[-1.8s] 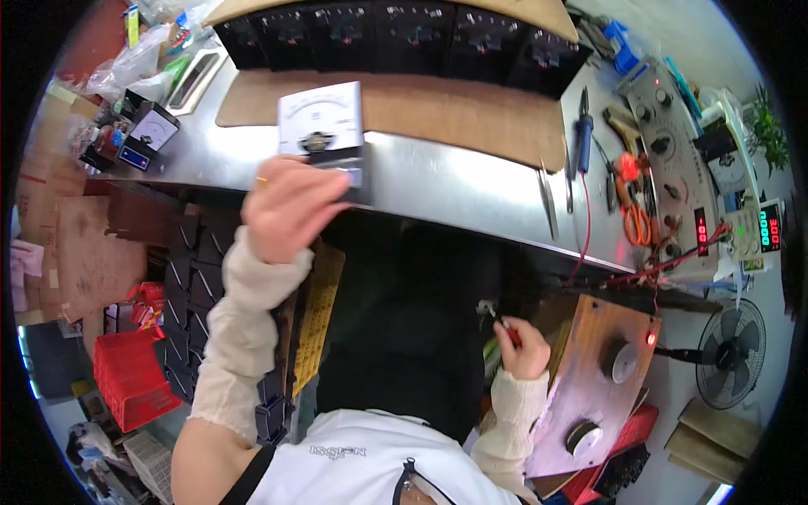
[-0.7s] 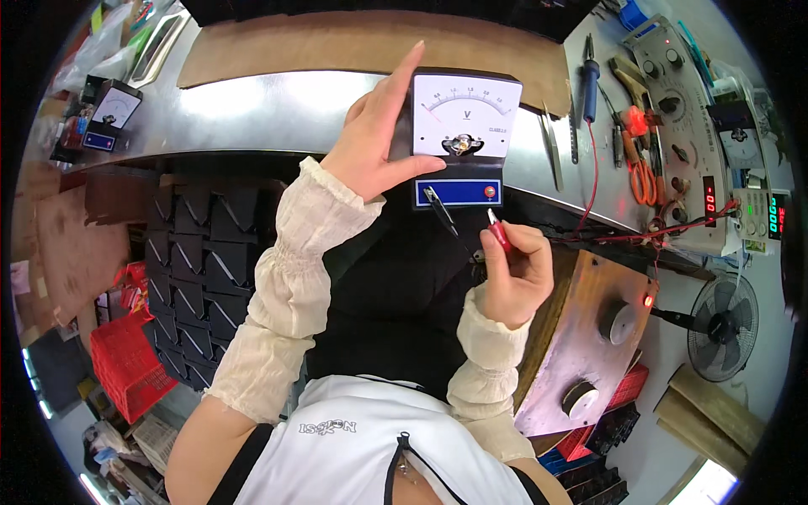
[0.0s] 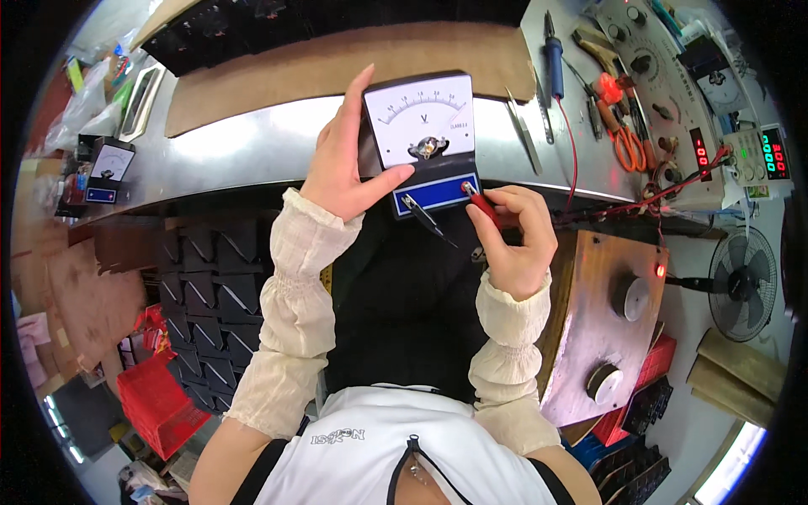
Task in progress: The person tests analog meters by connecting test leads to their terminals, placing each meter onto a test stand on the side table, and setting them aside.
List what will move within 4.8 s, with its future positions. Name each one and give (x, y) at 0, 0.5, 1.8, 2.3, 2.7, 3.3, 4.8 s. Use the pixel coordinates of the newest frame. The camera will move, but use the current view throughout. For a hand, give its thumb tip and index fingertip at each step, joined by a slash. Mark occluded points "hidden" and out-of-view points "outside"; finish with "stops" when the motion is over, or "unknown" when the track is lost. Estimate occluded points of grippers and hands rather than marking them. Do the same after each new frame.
analog voltmeter with white dial and black case: (423, 139) (424, 142) (622, 387) (621, 386) (622, 387) (627, 359) (430, 141)
red alligator clip test lead: (481, 203) (477, 211) hidden hidden hidden hidden (471, 220)
left hand: (410, 170)/(372, 72) (411, 175)/(375, 70) (484, 320)/(524, 305) (471, 326)/(513, 306) (461, 324)/(504, 300) (463, 292)/(495, 274) (415, 178)/(390, 68)
right hand: (472, 210)/(490, 195) (436, 214)/(498, 161) (605, 371)/(621, 413) (604, 370)/(620, 413) (603, 371)/(622, 412) (599, 345)/(635, 382) (463, 225)/(477, 218)

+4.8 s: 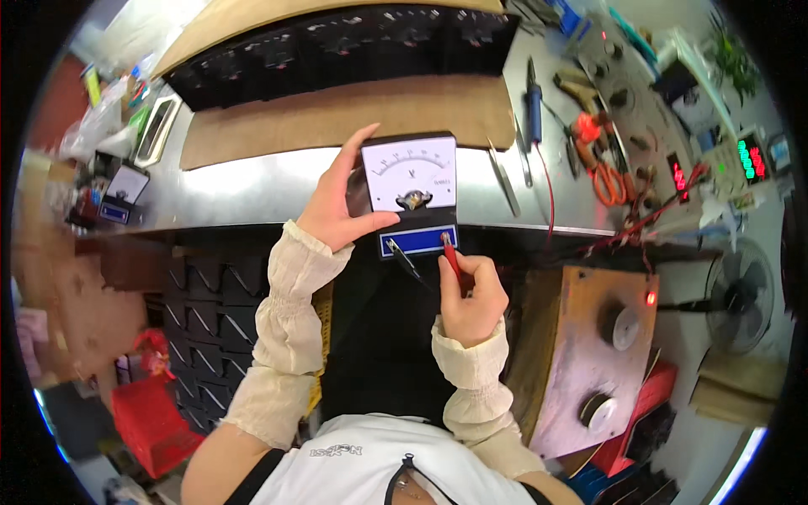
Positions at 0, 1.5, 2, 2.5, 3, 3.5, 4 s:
analog voltmeter with white dial and black case: (273, 66) (273, 66) (273, 66) (232, 109) (319, 153) (428, 168) (428, 171)
analog voltmeter with white dial and black case: (212, 78) (212, 78) (199, 74) (174, 130) (183, 129) stops
red alligator clip test lead: (451, 258) (455, 301) (426, 302) (486, 305) (467, 297) (424, 273) (427, 252)
black alligator clip test lead: (403, 259) (439, 292) (409, 291) (472, 295) (447, 284) (403, 249) (393, 238)
left hand: (399, 221)/(378, 126) (152, 315)/(139, 303) (226, 69)/(215, 78) (206, 129)/(176, 110) (311, 225)/(310, 198) (388, 187)/(355, 104) (392, 202)/(371, 113)
right hand: (443, 263)/(456, 256) (452, 296)/(460, 288) (420, 299)/(427, 289) (477, 304)/(485, 297) (449, 293)/(459, 282) (408, 262)/(424, 259) (424, 260)/(444, 252)

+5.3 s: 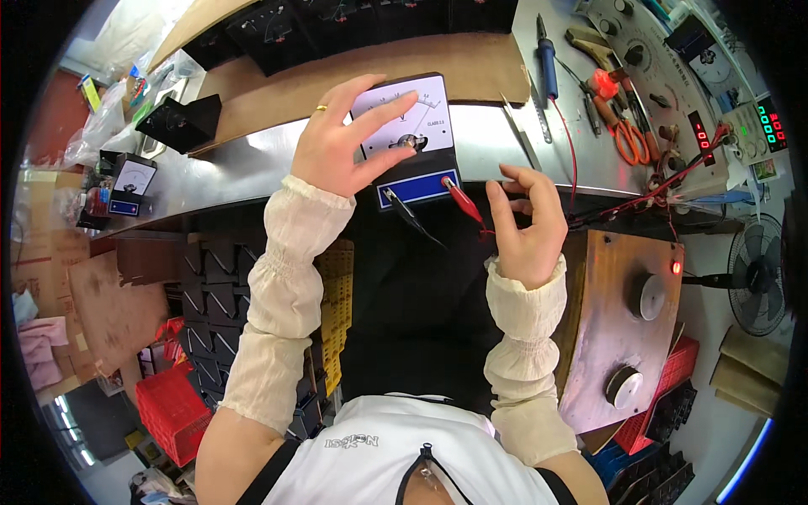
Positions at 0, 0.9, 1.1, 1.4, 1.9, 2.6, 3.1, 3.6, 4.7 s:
analog voltmeter with white dial and black case: (407, 136) (422, 138) (419, 140) (430, 146) (430, 150) (430, 150) (418, 153) (587, 263) (645, 396)
metal tweezers: (520, 134) (518, 120) (507, 150) (460, 167) (458, 168) (467, 162) (517, 102) stops
left hand: (403, 154)/(414, 100) (411, 154)/(392, 87) (406, 155)/(387, 89) (428, 175)/(402, 100) (429, 177)/(397, 103) (429, 178)/(390, 102) (409, 183)/(380, 106) (474, 267)/(511, 203) (457, 286)/(490, 264)
right hand: (490, 189)/(505, 171) (527, 131)/(536, 125) (516, 165)/(512, 157) (470, 182)/(482, 186) (467, 180)/(481, 190) (480, 179)/(491, 189) (480, 160)/(524, 116) (547, 286)/(629, 287) (626, 377)/(639, 416)

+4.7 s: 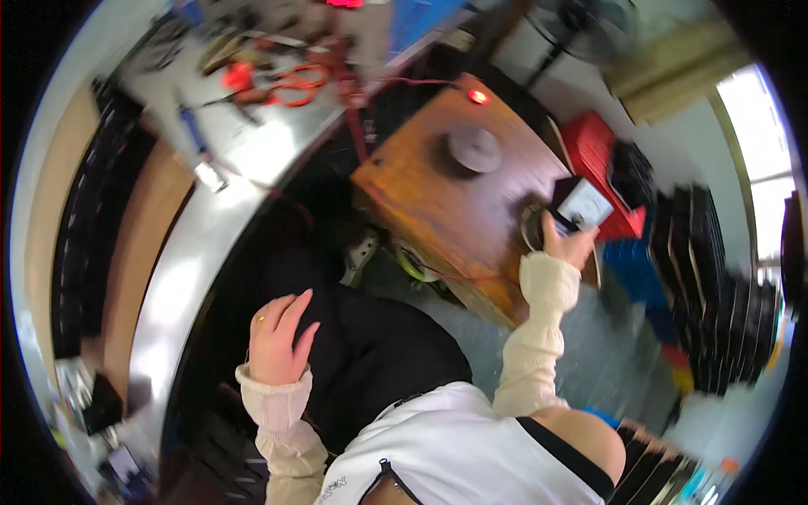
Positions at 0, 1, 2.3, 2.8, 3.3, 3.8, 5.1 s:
analog voltmeter with white dial and black case: (579, 207) (178, 294) (178, 292) (183, 280) (192, 492) (227, 491) hidden
red alligator clip test lead: hidden (248, 286) (279, 340) (287, 334) (328, 272) (368, 247) (341, 289)
black alligator clip test lead: (206, 338) (206, 338) (230, 358) (248, 356) (299, 299) (340, 268) (319, 293)
left hand: (309, 329)/(305, 294) (196, 313)/(128, 290) (198, 310)/(126, 291) (203, 304)/(133, 290) (209, 500)/outside (231, 502)/(216, 497) (97, 333)/(81, 326)
right hand: (544, 215)/(595, 223) (248, 302)/(244, 270) (262, 352)/(258, 343) (272, 348)/(260, 336) (311, 289)/(303, 278) (351, 265)/(345, 253) (326, 297)/(318, 287)

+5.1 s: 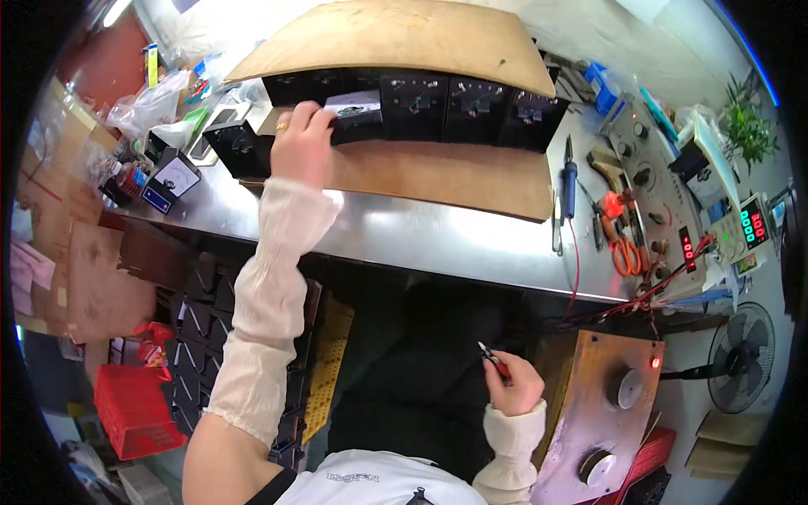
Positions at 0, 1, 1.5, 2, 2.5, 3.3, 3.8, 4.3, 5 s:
analog voltmeter with white dial and black case: (353, 116) (465, 239) (461, 238) (462, 240) (466, 253) (610, 468) (612, 467) (611, 465) (614, 395)
red alligator clip test lead: (501, 369) (460, 322) (492, 311) (495, 298) hidden hidden hidden hidden hidden
black alligator clip test lead: (489, 355) (442, 295) stops
left hand: (329, 135)/(331, 112) (445, 267)/(434, 170) (441, 261)/(426, 164) (445, 260)/(429, 164) (448, 282)/(438, 191) (478, 376)/(519, 361) (468, 393)/(507, 376) (463, 398)/(500, 378) (479, 363)/(497, 316)
right hand: (487, 361)/(495, 352) (446, 310)/(458, 305) (484, 314)/(498, 312) (484, 302)/(497, 295) (437, 310)/(522, 260) (595, 457)/(617, 486) (597, 450)/(608, 492) (593, 453)/(610, 490) (570, 395)/(621, 408)

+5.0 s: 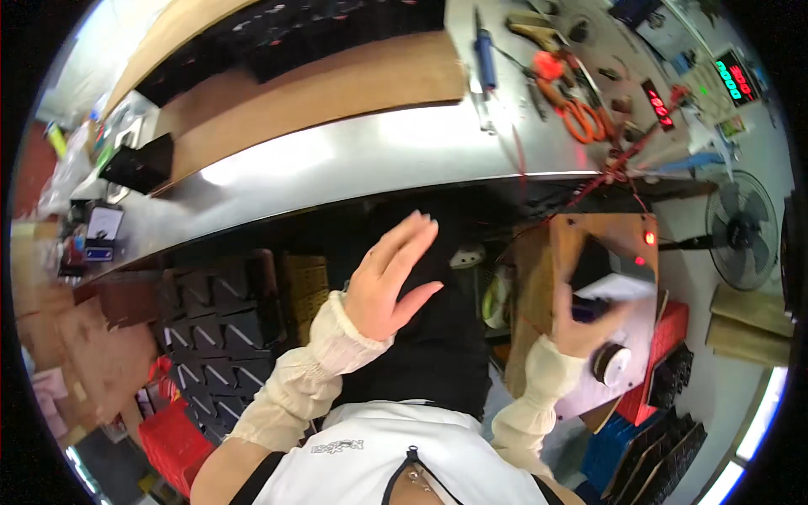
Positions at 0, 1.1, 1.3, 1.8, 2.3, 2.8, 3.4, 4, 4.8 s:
analog voltmeter with white dial and black case: (609, 280) (378, 188) (556, 222) (650, 254) (644, 251) (346, 166) (356, 156) (366, 157) (211, 260)
red alligator clip test lead: hidden hidden hidden hidden hidden (413, 207) (410, 215) (422, 217) (391, 288)
black alligator clip test lead: (358, 230) (358, 230) (358, 230) (358, 230) (358, 230) (358, 230) (358, 230) (358, 230) (358, 289)
left hand: (431, 284)/(426, 227) (384, 228)/(314, 162) (399, 257)/(357, 187) (381, 234)/(384, 202) (350, 246)/(344, 211) (345, 201)/(273, 132) (353, 187)/(295, 92) (360, 189)/(301, 96) (223, 272)/(170, 268)
right hand: (556, 290)/(621, 295) (381, 252)/(435, 156) (506, 246)/(593, 229) (622, 247)/(654, 281) (597, 245)/(658, 264) (400, 214)/(421, 164) (400, 231)/(411, 217) (411, 232)/(425, 219) (359, 298)/(357, 287)

